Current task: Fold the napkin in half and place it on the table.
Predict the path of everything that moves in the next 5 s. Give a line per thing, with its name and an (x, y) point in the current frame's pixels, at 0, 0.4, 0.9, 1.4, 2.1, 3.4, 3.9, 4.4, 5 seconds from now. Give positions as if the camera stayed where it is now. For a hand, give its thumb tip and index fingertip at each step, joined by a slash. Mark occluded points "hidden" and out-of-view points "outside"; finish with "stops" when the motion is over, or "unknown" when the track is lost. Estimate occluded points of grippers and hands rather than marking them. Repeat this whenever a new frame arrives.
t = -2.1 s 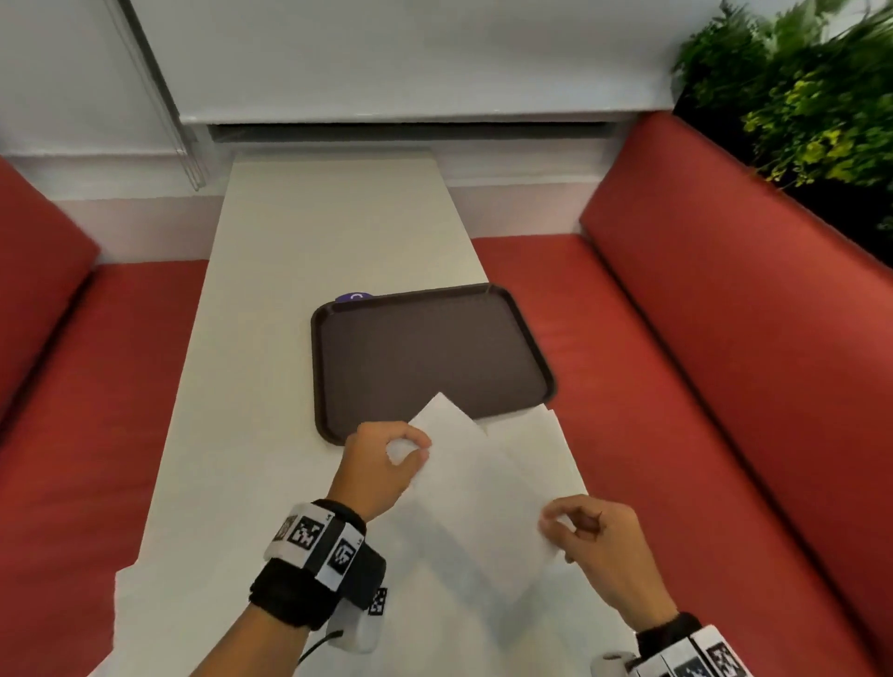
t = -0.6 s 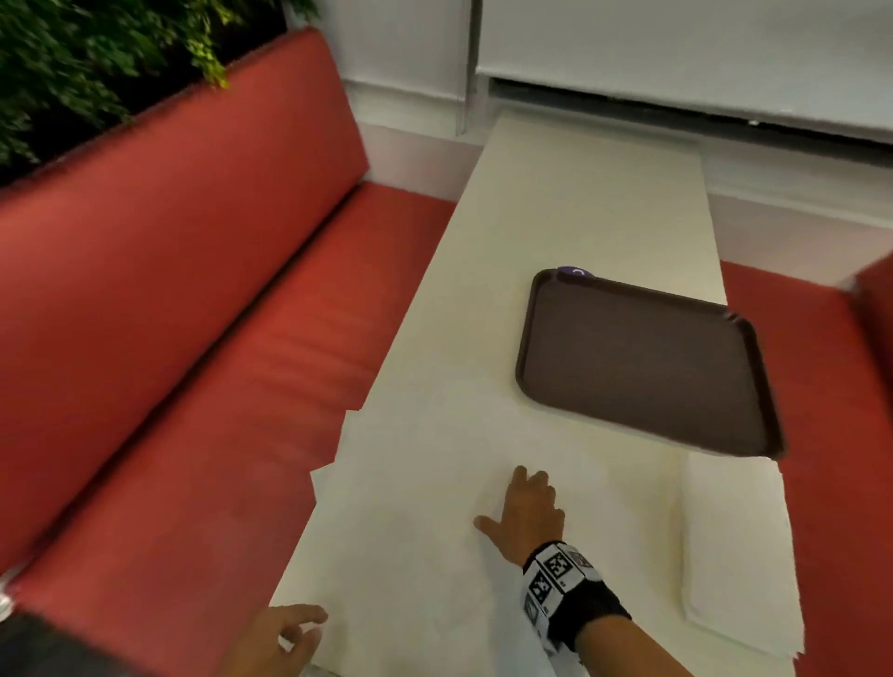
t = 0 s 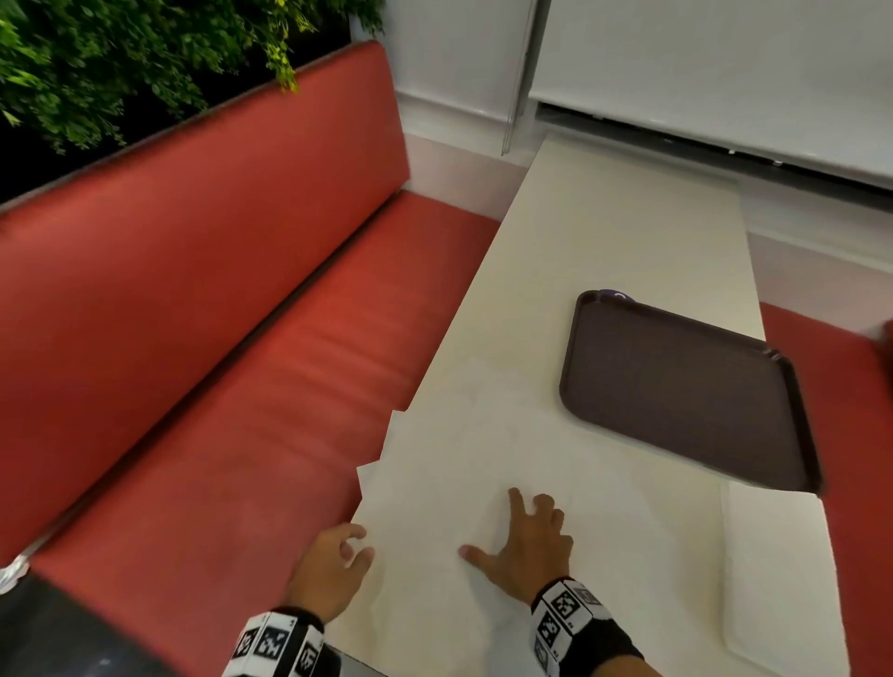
white paper napkin: (458, 537) (452, 515) (478, 472) (587, 423) (613, 417) (785, 580) (798, 576) stops
white paper napkin: hidden hidden hidden hidden hidden hidden hidden (548, 540) (529, 543)
left hand: (376, 551)/(375, 537) (382, 579)/(385, 569) (415, 547)/(406, 512) (548, 477)/(559, 389) (575, 394)/(573, 380) (782, 496)/(800, 505) (779, 512)/(793, 497) (465, 626)/(474, 610) (374, 631)/(381, 609)
right hand: (469, 546)/(510, 495) (502, 542)/(484, 493) (521, 439)/(524, 435) (673, 366)/(658, 361) (753, 432)/(717, 408) (839, 655)/(844, 630) (834, 645)/(836, 616) (561, 533)/(610, 492) (564, 528)/(591, 519)

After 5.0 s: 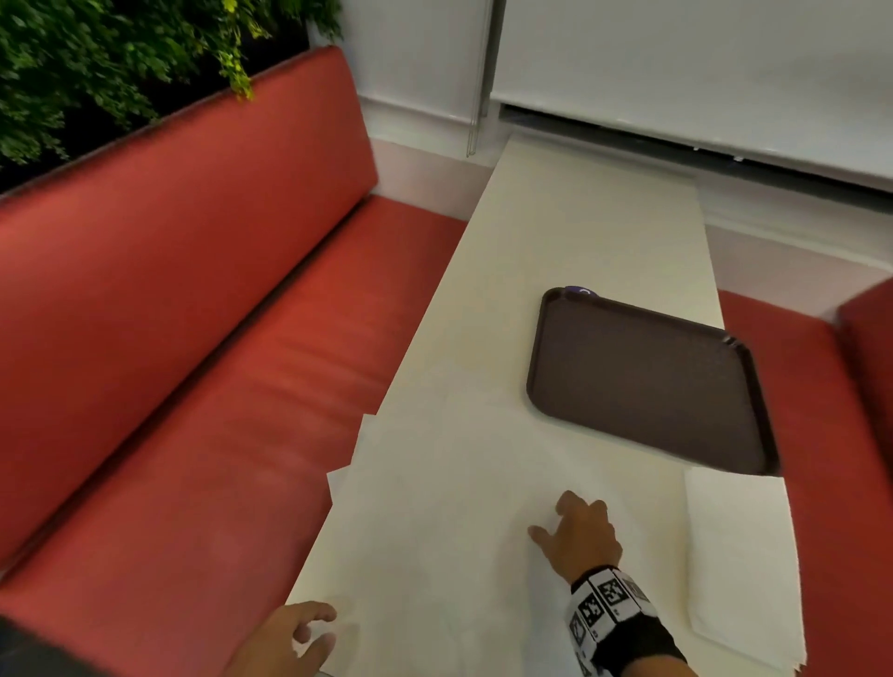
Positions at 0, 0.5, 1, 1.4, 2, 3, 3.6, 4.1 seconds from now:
white paper napkin: (500, 542) (541, 513) (655, 485) (660, 468) (708, 474) (752, 548) (744, 559) (744, 559)
left hand: (340, 643)/(344, 621) (390, 576)/(399, 570) (589, 493)/(585, 447) (612, 439)/(606, 401) (612, 417)/(618, 409) (722, 484)/(729, 471) (674, 508)/(678, 486) (405, 642)/(411, 620)
right hand: (533, 525)/(559, 514) (620, 493)/(640, 483) (753, 473)/(774, 441) (767, 507)/(712, 470) (837, 509)/(796, 494) (800, 627)/(796, 599) (756, 588)/(763, 557) (532, 561)/(577, 530)

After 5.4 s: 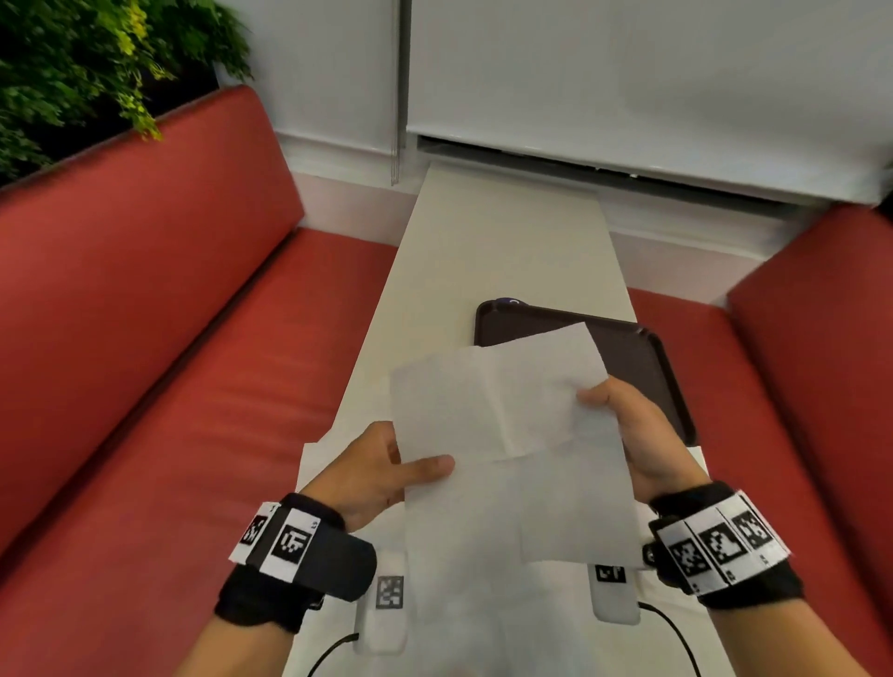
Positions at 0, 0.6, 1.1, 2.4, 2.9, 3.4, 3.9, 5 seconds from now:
white paper napkin: (507, 454) (505, 432) (521, 468) (671, 527) (677, 526) (677, 526) (677, 526) hidden
white paper napkin: hidden hidden hidden hidden hidden (457, 546) (471, 546) (517, 474)
left hand: (453, 466)/(455, 437) (455, 421)/(451, 404) (419, 409)/(439, 417) (631, 472)/(672, 468) (582, 491)/(607, 478) outside outside (456, 470)/(438, 426)
right hand: (574, 389)/(550, 382) (582, 427)/(562, 412) (619, 433)/(611, 451) (712, 581)/(706, 545) (682, 576)/(680, 553) (470, 540)/(508, 498) (492, 528)/(537, 505) (564, 396)/(561, 401)

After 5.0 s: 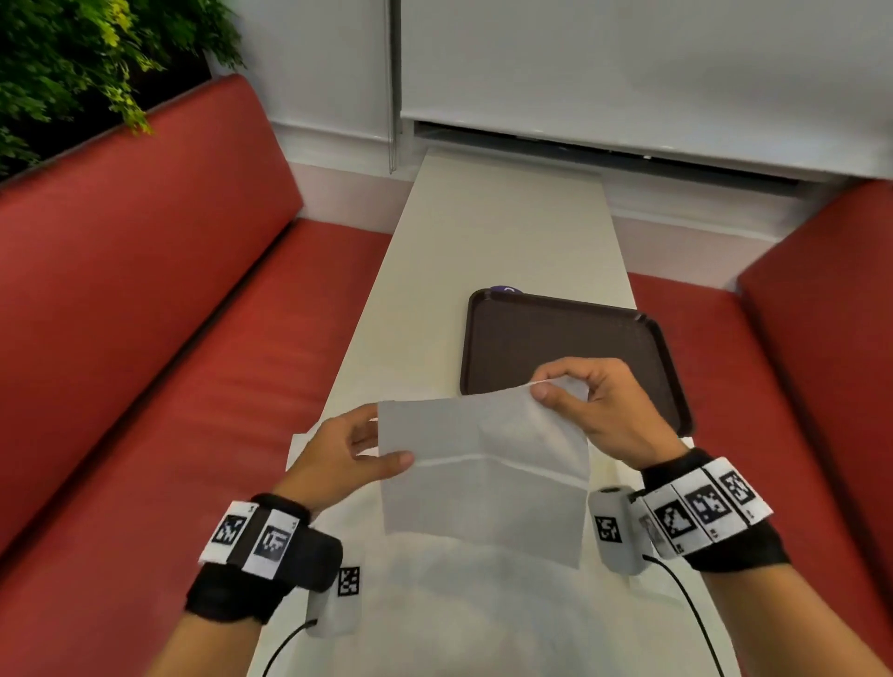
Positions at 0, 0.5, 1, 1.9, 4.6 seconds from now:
white paper napkin: (483, 468) (518, 399) (523, 434) (667, 499) (664, 486)
left hand: (419, 463)/(411, 418) (454, 392)/(459, 378) (431, 381)/(453, 385) (614, 428)/(629, 433) unknown
right hand: (536, 386)/(532, 393) (592, 409)/(562, 389) (601, 408)/(598, 406) (718, 563)/(724, 552) unknown

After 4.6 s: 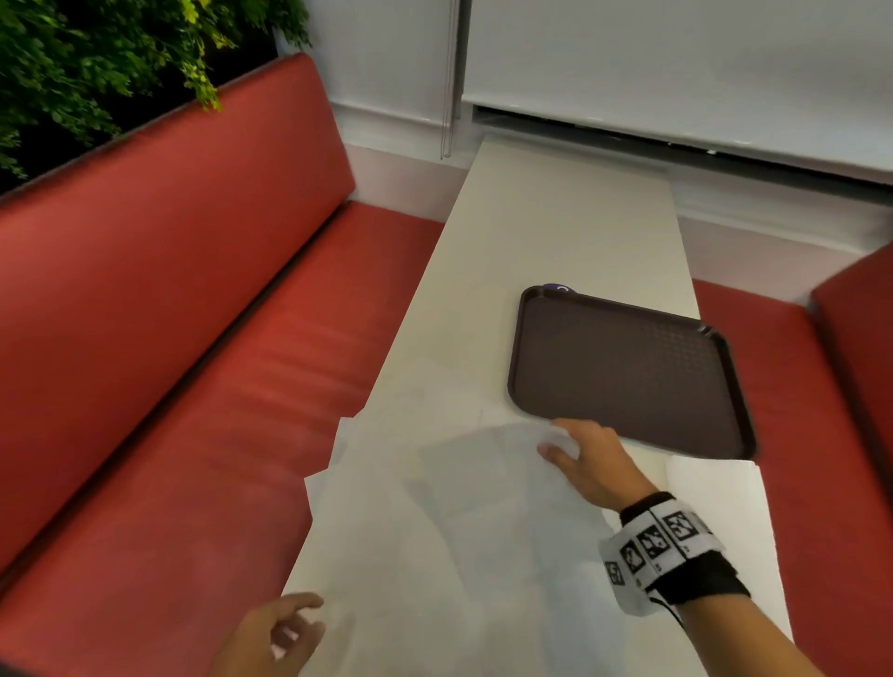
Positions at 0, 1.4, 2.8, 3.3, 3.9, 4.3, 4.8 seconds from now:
white paper napkin: hidden (598, 425) (729, 545) (730, 537) stops

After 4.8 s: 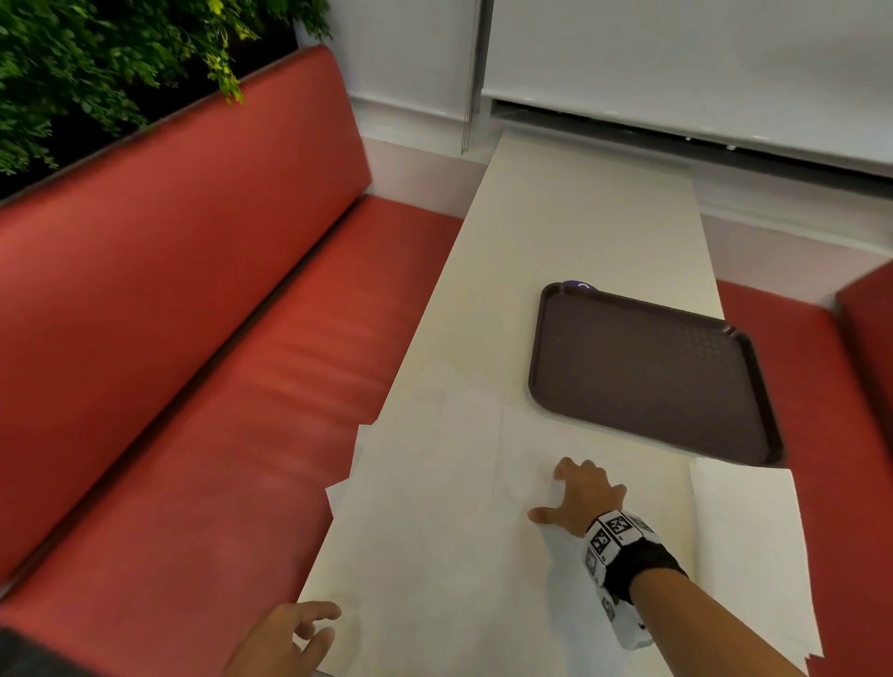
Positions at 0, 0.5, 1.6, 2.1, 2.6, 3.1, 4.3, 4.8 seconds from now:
white paper napkin: (509, 503) (516, 500) (680, 474) (702, 439) (727, 460) (733, 535) (755, 550) (755, 550)
left hand: (337, 628)/(346, 618) (336, 624)/(354, 613) (627, 467)/(620, 439) (620, 405)/(626, 392) (607, 353)/(649, 391) (672, 461)/(679, 439) (669, 477)/(687, 474) unknown
right hand: (529, 512)/(559, 465) (543, 519)/(562, 487) (793, 451)/(727, 412) (818, 446)/(771, 438) (874, 446)/(841, 452) (810, 573)/(825, 573) (782, 588)/(781, 567) (514, 515)/(559, 469)

